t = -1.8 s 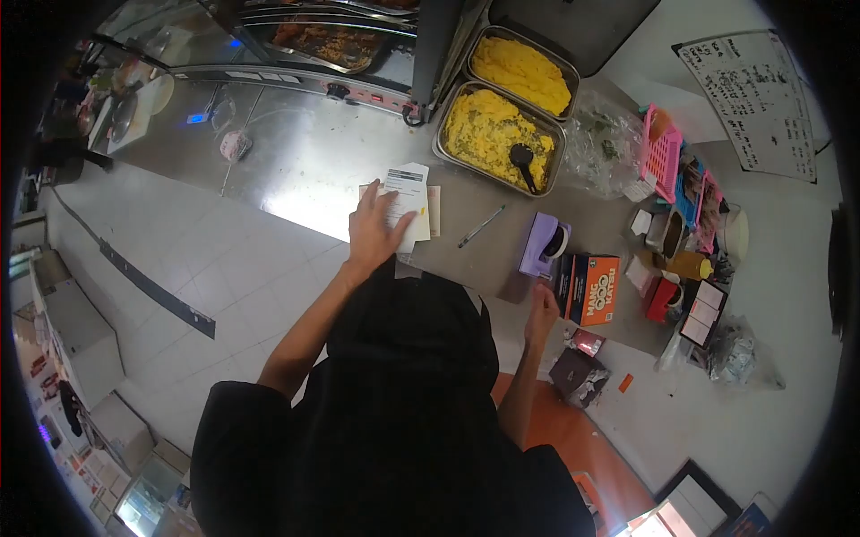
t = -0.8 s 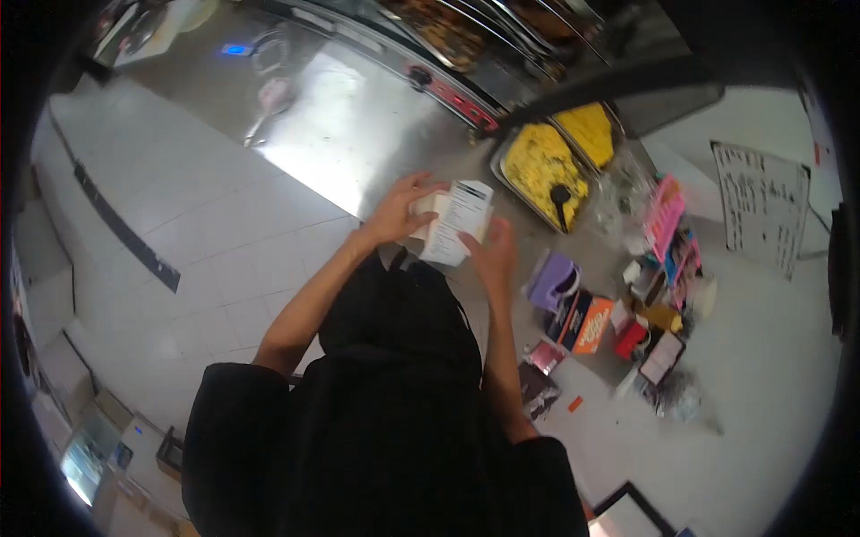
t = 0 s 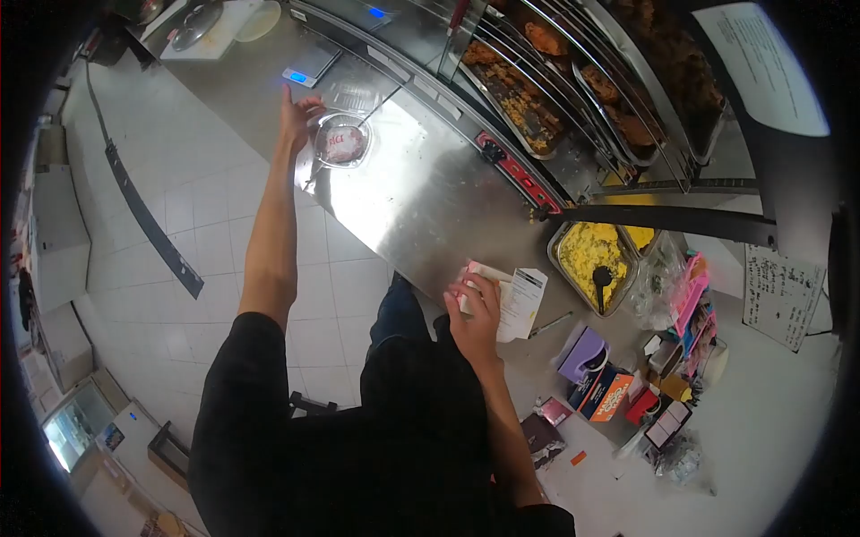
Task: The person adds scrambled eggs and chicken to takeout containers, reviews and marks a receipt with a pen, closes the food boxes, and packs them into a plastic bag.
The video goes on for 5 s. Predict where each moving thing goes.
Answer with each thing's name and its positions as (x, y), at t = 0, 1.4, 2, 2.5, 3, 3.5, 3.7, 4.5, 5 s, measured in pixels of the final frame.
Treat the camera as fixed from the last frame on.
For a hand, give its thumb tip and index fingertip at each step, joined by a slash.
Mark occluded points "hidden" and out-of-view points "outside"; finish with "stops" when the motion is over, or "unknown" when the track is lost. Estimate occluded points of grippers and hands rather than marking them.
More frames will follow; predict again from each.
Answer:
clear plastic clamshell container: (343, 140) (417, 299) (510, 394) (536, 401) (518, 399) (500, 388) (496, 392) (502, 397) (510, 391)
left hand: (283, 85)/(321, 91) (419, 296)/(419, 264) (514, 392)/(510, 372) (547, 401)/(540, 373) (525, 408)/(511, 377) (504, 414)/(481, 382) (499, 419)/(476, 385) (508, 399)/(492, 372) (516, 392)/(504, 367)
right hand: (449, 292)/(455, 284) (568, 356)/(577, 356) (570, 384)/(566, 380) (565, 417)/(557, 413) (548, 393)/(557, 388) (532, 382)/(526, 374) (530, 386)/(521, 380) (569, 384)/(565, 376) (540, 416)/(532, 414)

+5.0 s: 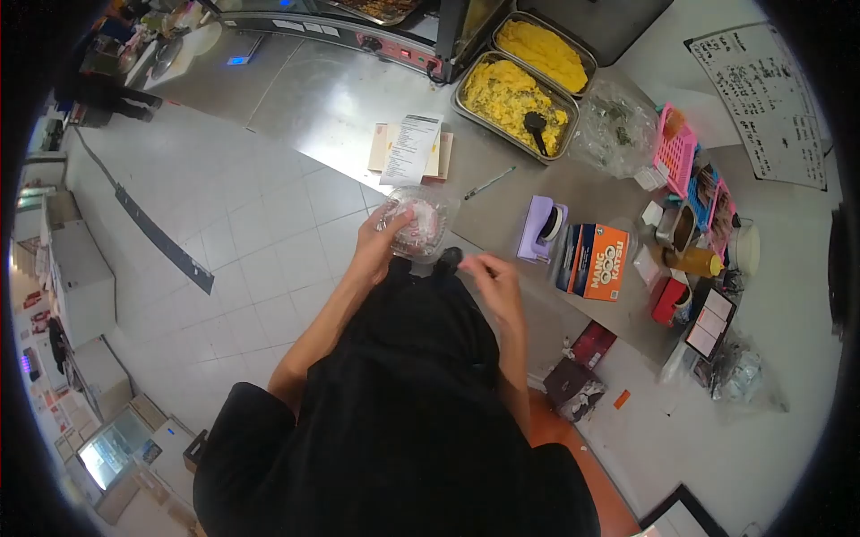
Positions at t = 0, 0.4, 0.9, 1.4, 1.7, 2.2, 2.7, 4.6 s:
clear plastic clamshell container: (418, 224) (420, 223) (429, 208) (443, 196) (463, 193) (490, 208) (497, 202) (497, 202)
left hand: (410, 209)/(406, 199) (420, 212)/(411, 198) (431, 201)/(419, 185) (445, 189)/(429, 170) (465, 190)/(447, 171) (498, 207)/(475, 190) (484, 229)/(462, 208) (656, 388)/(661, 382)
right hand: (470, 254)/(465, 261) (444, 249)/(444, 257) (461, 249)/(458, 257) (473, 230)/(482, 234) (484, 229)/(481, 229) (505, 269)/(499, 266) (602, 345)/(592, 345) (682, 391)/(682, 384)

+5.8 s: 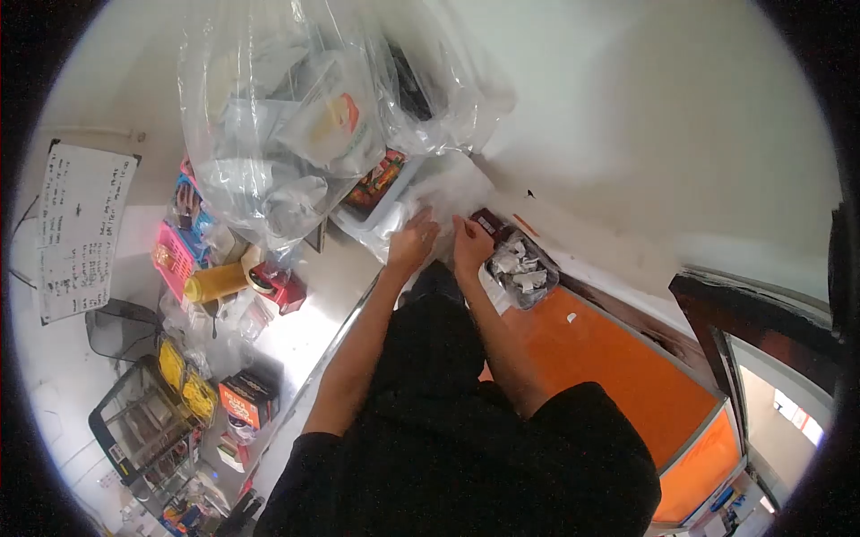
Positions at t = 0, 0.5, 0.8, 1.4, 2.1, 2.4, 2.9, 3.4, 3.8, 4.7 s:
large clear plastic bag: (441, 199) (438, 199) (436, 200) (484, 240) (537, 464) (440, 413) (310, 402) (343, 447) outside (289, 500)
left hand: (436, 229)/(432, 214) (427, 215)/(426, 204) (431, 229)/(436, 205) (425, 239)/(417, 226) (484, 361)/(498, 363) (352, 365)/(355, 363) (280, 405)/(281, 413) (296, 442)/(284, 434) (294, 483)/(291, 477) (254, 481)/(260, 478)
right hand: (461, 213)/(460, 221) (452, 217)/(451, 216) (441, 219)/(437, 226) (586, 268)/(565, 250) outside (548, 466)/(584, 456) (384, 390)/(377, 397) (403, 437)/(401, 435) (366, 499)/(363, 488) (306, 490)/(304, 478)

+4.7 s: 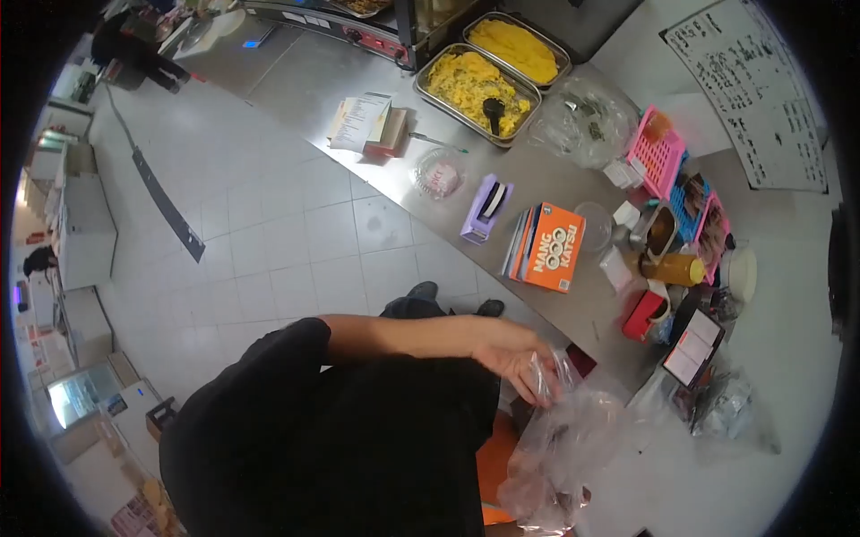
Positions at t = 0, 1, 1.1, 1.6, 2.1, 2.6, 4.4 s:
large clear plastic bag: (571, 450) (676, 317) (677, 321) (662, 313) (667, 314) (675, 310) (708, 327)
small crumpled plastic bag: hidden (721, 268) (721, 268) (706, 262) (695, 270) (737, 318) (701, 296)
left hand: (551, 362)/(559, 374) (646, 309)/(644, 282) (625, 305)/(631, 275) (613, 285)/(605, 275) (624, 286)/(614, 281) (636, 282)/(631, 277) (659, 287)/(656, 261)
right hand: (579, 456)/(590, 449) (644, 360)/(652, 336) (695, 318)/(693, 313) (717, 267)/(718, 266) (693, 267)/(694, 269) (734, 326)/(732, 313) (677, 310)/(669, 303)

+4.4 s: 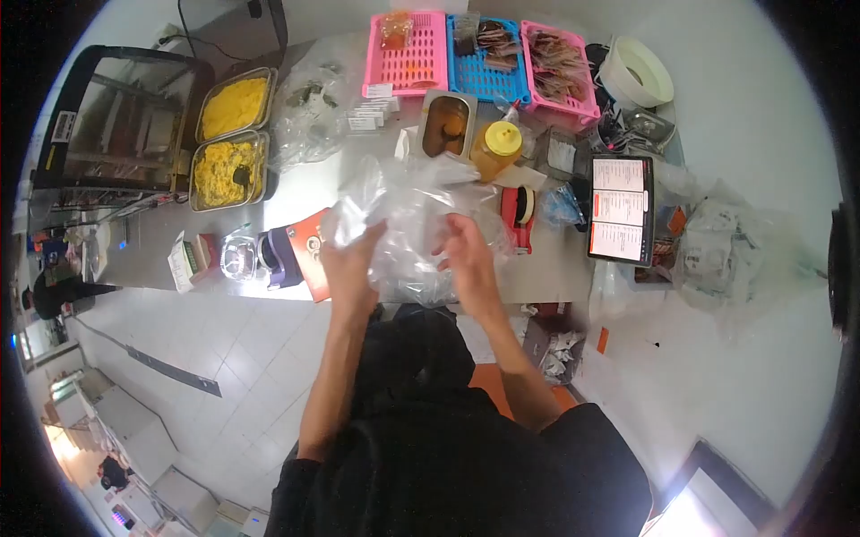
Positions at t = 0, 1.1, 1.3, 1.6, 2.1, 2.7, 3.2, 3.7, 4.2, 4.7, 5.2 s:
large clear plastic bag: (437, 262) (437, 262) (437, 262) (437, 262) (434, 233) (393, 262) (227, 344) (177, 373) (267, 344) (395, 259) (376, 268)
small crumpled plastic bag: (400, 215) (363, 233) (487, 244) (569, 143) (523, 129) (493, 124) hidden hidden hidden hidden hidden
orange and blue Mang Katsu box: (312, 252) (312, 252) (312, 252) (312, 252) (312, 252) (312, 252) (312, 252) (312, 250) (458, 334) (455, 317) (448, 320)
left hand: (384, 232)/(364, 207) (347, 241)/(345, 224) (472, 272)/(475, 243) (454, 177)/(418, 138) (369, 192)/(373, 195) (328, 243)/(350, 244) (152, 361)/(162, 349) (180, 390)/(167, 372) (284, 339)/(307, 336) (346, 256)/(382, 262) (350, 250)/(374, 281)
right hand: (443, 232)/(443, 225) (452, 246)/(458, 230) (491, 248)/(483, 228) (564, 148)/(576, 139) (531, 127)/(535, 115) (381, 257)/(379, 246) (385, 329)/(391, 300) (303, 267)/(331, 218) (438, 375)/(492, 263) (455, 334)/(468, 270) (441, 329)/(448, 275)

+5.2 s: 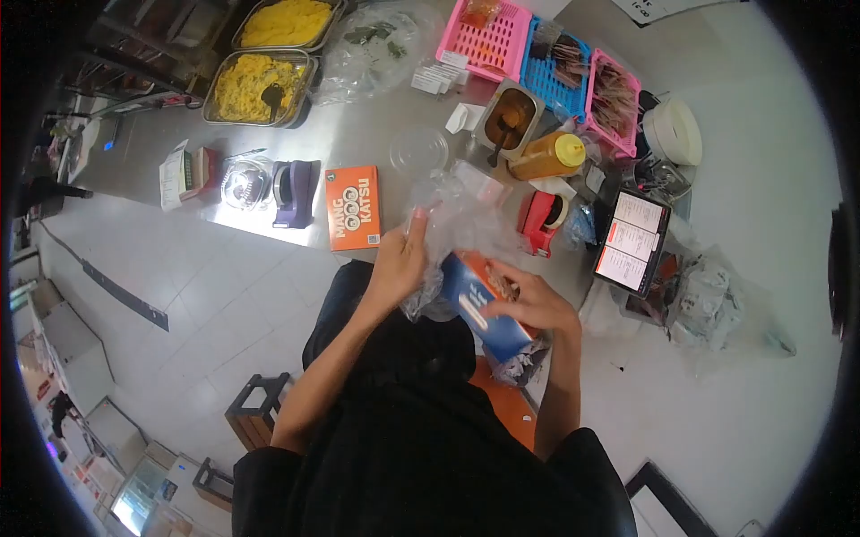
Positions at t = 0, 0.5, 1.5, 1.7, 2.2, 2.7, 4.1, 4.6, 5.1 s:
large clear plastic bag: (460, 235) (439, 247) (464, 262) (458, 245) (442, 255) (457, 249) (395, 242) (348, 230) (323, 234)
orange and blue Mang Katsu box: (489, 302) (492, 318) (481, 242) (470, 225) (474, 237) (468, 231) stops
orange and blue Mang Katsu box: (353, 208) (353, 208) (353, 208) (353, 208) (353, 208) (356, 206) (393, 231) (340, 209) (340, 209)
left hand: (419, 207)/(425, 246) (393, 206)/(426, 211) (407, 248)/(440, 245) (404, 246)/(439, 242) (369, 223)/(406, 217) (424, 262)/(422, 252) (309, 210)/(336, 204) (267, 219)/(288, 228) (262, 231)/(267, 230)
right hand: (486, 310)/(491, 259) (486, 324)/(494, 265) (463, 232)/(503, 203) (452, 232)/(492, 203) (447, 242)/(491, 210) (320, 206)/(355, 158) (385, 236)/(418, 196) (389, 236)/(392, 227) (307, 229)/(310, 222)

